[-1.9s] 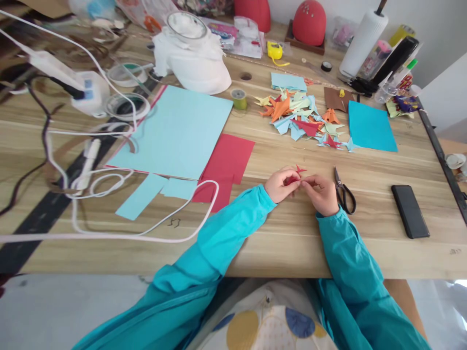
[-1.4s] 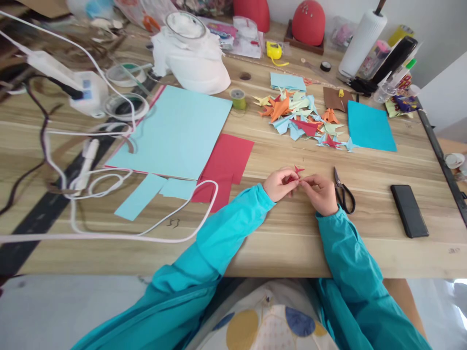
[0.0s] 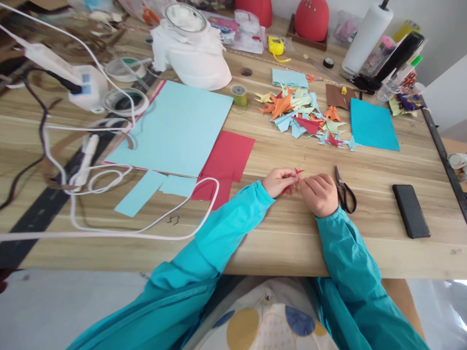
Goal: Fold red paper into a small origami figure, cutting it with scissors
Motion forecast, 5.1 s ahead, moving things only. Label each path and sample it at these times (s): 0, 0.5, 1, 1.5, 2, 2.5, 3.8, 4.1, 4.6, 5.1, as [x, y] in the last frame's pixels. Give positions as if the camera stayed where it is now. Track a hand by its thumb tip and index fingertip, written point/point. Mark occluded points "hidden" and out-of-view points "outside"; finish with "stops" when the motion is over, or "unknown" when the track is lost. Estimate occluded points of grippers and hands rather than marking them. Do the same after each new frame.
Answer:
small red origami figure: [298, 176] [299, 174] [300, 175] [300, 177] [295, 188] [294, 189] [294, 189] [292, 186] stops
left hand: [303, 179]/[298, 183] [306, 182]/[301, 183] [302, 182]/[304, 184] [303, 184]/[301, 187] [301, 184]/[299, 190] [300, 184]/[300, 190] [302, 181]/[301, 187] [296, 187]/[299, 188] stops

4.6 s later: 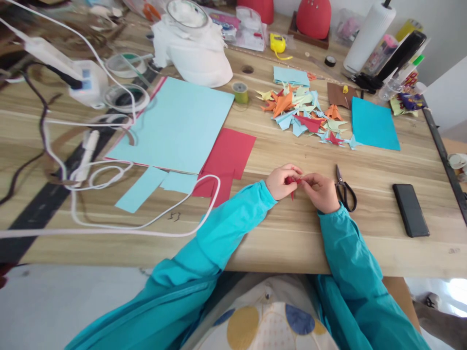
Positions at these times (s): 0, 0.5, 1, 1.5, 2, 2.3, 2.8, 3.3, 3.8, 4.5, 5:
left hand: [297, 183]/[301, 185] [297, 184]/[303, 183] [303, 180]/[303, 179] [300, 181]/[305, 178] [300, 182]/[305, 179] [302, 183]/[305, 180] [300, 178]/[303, 178] [302, 176]/[302, 180] [303, 175]/[301, 178] [303, 176]/[303, 177] [300, 173]/[301, 173]

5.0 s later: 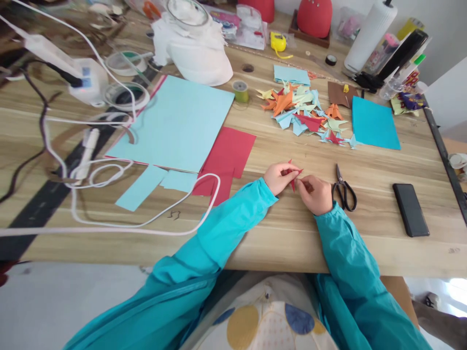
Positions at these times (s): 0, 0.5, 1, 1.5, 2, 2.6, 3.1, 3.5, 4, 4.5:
small red origami figure: [294, 177] [299, 169] [303, 182] [306, 184] stops
left hand: [300, 172]/[301, 172] [301, 167]/[301, 164] [307, 180]/[304, 177] [307, 187]/[303, 173] [302, 182]/[304, 181] [301, 180]/[299, 179] [303, 180]/[297, 179] [306, 182]/[297, 179] [304, 178]/[299, 174] [307, 193]/[303, 179]
right hand: [298, 182]/[299, 186] [305, 174]/[305, 178] [314, 169]/[313, 179] stops

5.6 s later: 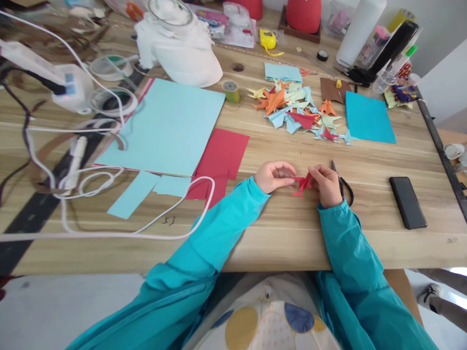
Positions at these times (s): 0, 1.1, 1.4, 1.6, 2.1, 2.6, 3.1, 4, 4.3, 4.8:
small red origami figure: [304, 184] [308, 182] [308, 182] [305, 183] [298, 187] [293, 180] [293, 180] [290, 186] stops
left hand: [299, 183]/[294, 176] [297, 177]/[295, 178] [297, 176]/[293, 175] [302, 176]/[299, 175] [305, 185]/[303, 166] [299, 179]/[299, 174] [299, 181]/[299, 177] [301, 179]/[296, 180] stops
right hand: [309, 167]/[310, 177] [313, 165]/[314, 176] [313, 165]/[315, 175] [309, 167]/[311, 177] [305, 169]/[303, 179] [297, 183]/[295, 180] [299, 182]/[298, 182] [306, 177]/[305, 181] [301, 182]/[301, 184] [299, 186]/[300, 183]

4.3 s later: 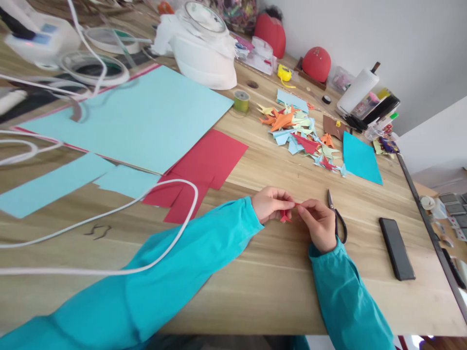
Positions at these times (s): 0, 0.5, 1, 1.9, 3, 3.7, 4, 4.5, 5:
right hand: [299, 208]/[298, 210] [297, 211]/[297, 209] [297, 209]/[297, 212] [299, 210]/[299, 212] [300, 210]/[303, 212] [299, 208]/[303, 212] [298, 209]/[303, 205] [298, 209]/[304, 203] [300, 205]/[299, 210]

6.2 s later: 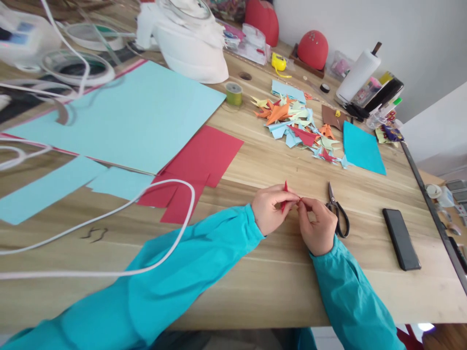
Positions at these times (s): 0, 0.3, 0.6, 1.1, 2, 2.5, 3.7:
left hand: [295, 199]/[302, 201] [295, 198]/[301, 201] [296, 200]/[298, 200] [302, 209]/[297, 202] [303, 208]/[300, 196] [301, 208]/[302, 197] [301, 205]/[301, 191]
right hand: [303, 205]/[297, 202] [302, 206]/[294, 201] [301, 207]/[294, 203] [302, 205]/[297, 199] [296, 213]/[296, 215] [297, 211]/[301, 213] [301, 206]/[306, 194]

